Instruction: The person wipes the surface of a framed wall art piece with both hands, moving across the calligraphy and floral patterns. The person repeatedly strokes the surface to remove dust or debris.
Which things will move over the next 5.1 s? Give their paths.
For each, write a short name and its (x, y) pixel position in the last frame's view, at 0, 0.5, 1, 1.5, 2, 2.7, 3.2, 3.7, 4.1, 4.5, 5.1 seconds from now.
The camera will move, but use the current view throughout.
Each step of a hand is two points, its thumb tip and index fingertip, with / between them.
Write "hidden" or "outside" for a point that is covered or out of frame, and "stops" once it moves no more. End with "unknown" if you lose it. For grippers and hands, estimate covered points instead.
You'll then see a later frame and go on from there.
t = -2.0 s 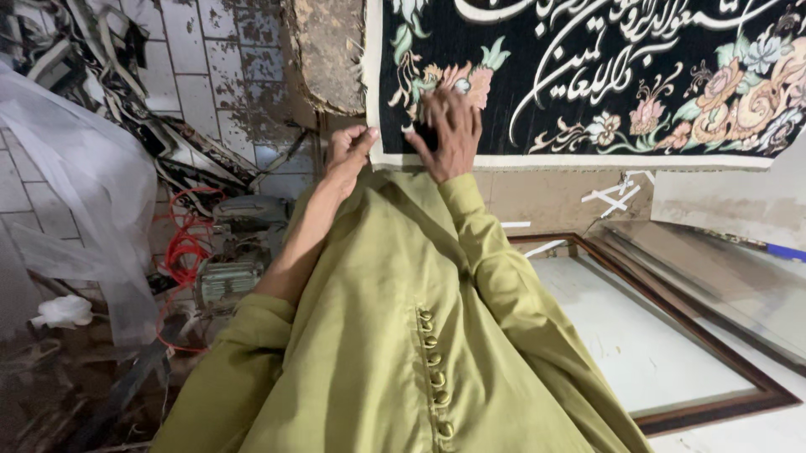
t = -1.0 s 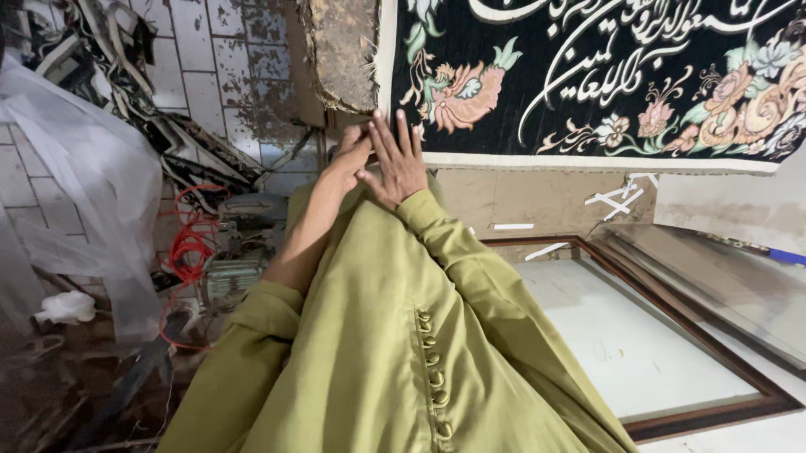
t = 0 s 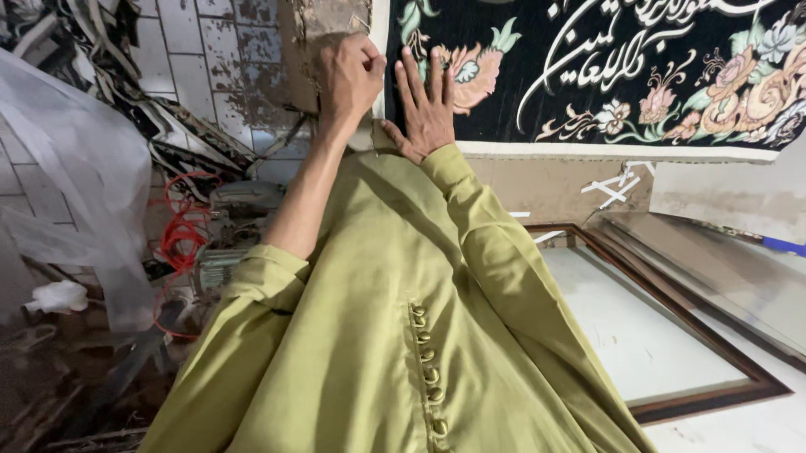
black calligraphy tapestry with floral border: (592, 58) (593, 54) (598, 45) (573, 27) (578, 15) outside outside outside outside outside outside
left hand: (387, 51)/(378, 58) (380, 83)/(376, 86) outside (345, 32)/(340, 33) (332, 52)/(323, 57) (372, 38)/(368, 40) (382, 27)/(376, 33) outside outside outside outside
right hand: (378, 123)/(401, 63) (376, 121)/(400, 59) (375, 127)/(395, 67) (550, 88)/(594, 42) (530, 43)/outside (363, 115)/(405, 17) (365, 125)/(401, 36) (365, 71)/outside (385, 39)/outside (387, 45)/outside outside

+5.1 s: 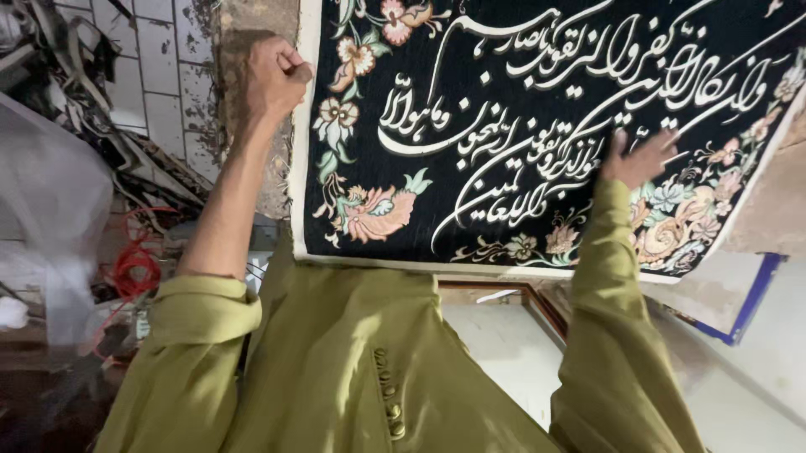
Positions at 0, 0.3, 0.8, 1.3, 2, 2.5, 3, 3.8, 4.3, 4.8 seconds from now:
black calligraphy tapestry with floral border: (535, 107) (535, 104) (527, 103) (530, 99) (530, 102) (528, 102) (525, 93) (519, 86) (527, 87) (534, 88)
left hand: (307, 66)/(301, 65) (308, 69)/(300, 70) (325, 60)/(314, 59) (329, 30)/(313, 30) (325, 67)/(324, 67) (317, 37)/(312, 34) (300, 62)/(298, 60) (320, 31)/(315, 26) unknown
right hand: (608, 129)/(673, 125) (410, 123)/(482, 59) (304, 137)/(359, 49) (298, 134)/(340, 47) (318, 120)/(367, 41) (506, 97)/(567, 69) (569, 79)/(649, 55) (307, 97)/outside (321, 82)/outside (560, 70)/(626, 39)

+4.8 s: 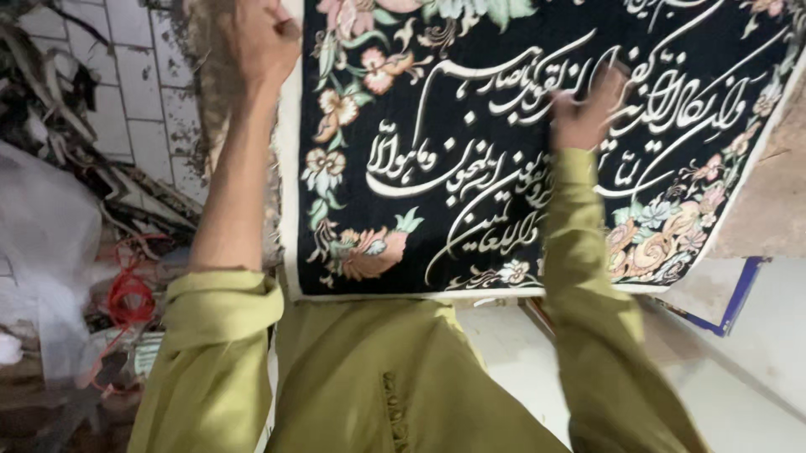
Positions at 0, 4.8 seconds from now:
black calligraphy tapestry with floral border: (519, 116) (532, 91)
left hand: (293, 7)/(288, 11) outside
right hand: (544, 92)/(608, 60) outside

